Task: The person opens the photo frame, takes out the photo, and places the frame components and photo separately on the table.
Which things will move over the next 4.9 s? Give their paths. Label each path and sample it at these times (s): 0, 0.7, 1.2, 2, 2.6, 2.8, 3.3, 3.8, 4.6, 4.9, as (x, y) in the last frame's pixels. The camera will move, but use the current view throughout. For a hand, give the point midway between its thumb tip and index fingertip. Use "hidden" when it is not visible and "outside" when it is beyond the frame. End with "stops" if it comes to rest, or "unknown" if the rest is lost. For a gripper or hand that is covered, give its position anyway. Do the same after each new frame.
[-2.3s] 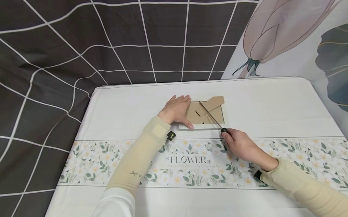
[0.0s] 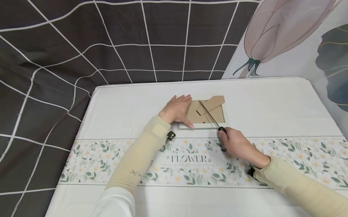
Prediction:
screwdriver with black and yellow handle: (216, 123) (218, 124) (217, 124) (217, 124) (217, 124) (217, 124) (217, 124) (217, 124) (217, 124) (226, 119)

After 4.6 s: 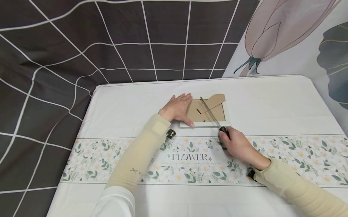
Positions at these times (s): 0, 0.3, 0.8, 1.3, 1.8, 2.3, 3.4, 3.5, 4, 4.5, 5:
screwdriver with black and yellow handle: (218, 122) (227, 118) (232, 117) (233, 111) (233, 104) (229, 96) (221, 89) (220, 88) (223, 93) (235, 120) (231, 129)
left hand: (195, 111) (194, 105) (188, 100) (185, 108) (184, 116) (184, 128) (191, 137) (192, 137) (188, 117) (188, 92) (195, 93)
right hand: (224, 136) (229, 136) (231, 133) (231, 127) (231, 119) (229, 110) (223, 102) (223, 102) (225, 107) (235, 136) (229, 146)

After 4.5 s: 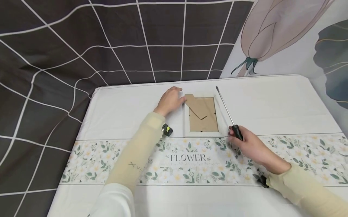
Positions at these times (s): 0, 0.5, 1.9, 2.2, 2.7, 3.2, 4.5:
screwdriver with black and yellow handle: (232, 120) (228, 129) (234, 110) (235, 103) (231, 94) (227, 90) (224, 122)
left hand: (186, 93) (193, 94) (180, 102) (180, 108) (184, 122) (188, 132) (195, 117)
right hand: (232, 136) (226, 145) (230, 124) (232, 116) (230, 107) (227, 102) (229, 136)

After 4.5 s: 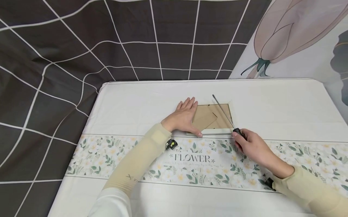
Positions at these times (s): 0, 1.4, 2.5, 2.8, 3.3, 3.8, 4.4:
screwdriver with black and yellow handle: (232, 124) (226, 133) stops
right hand: (237, 138) (232, 146) stops

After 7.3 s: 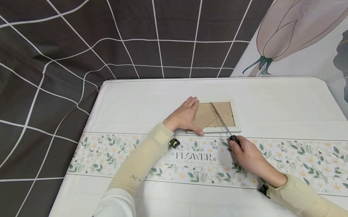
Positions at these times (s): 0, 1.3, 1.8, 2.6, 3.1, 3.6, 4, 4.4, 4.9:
white photo frame with cardboard back: hidden (214, 116) (214, 116) (213, 116) (213, 116) (213, 116) (211, 116) (209, 114) (207, 112)
screwdriver with black and yellow handle: (228, 131) (293, 121) (300, 123) (311, 126) stops
right hand: (234, 144) (306, 132) unknown

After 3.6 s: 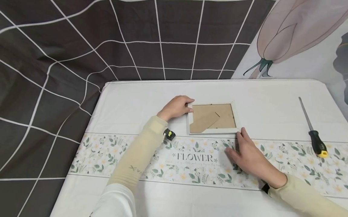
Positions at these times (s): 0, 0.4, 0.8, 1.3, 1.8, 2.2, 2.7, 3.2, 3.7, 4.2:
white photo frame with cardboard back: (214, 118) (212, 117) (210, 115) (208, 113) stops
left hand: (196, 104) (194, 107) (190, 114) (192, 124) (199, 128) (200, 129) (199, 128) (196, 102) (197, 111) (198, 112)
right hand: (236, 139) (236, 130) (235, 119) (231, 108) (226, 99) (225, 98) (227, 98) (225, 102) (218, 115) (217, 117)

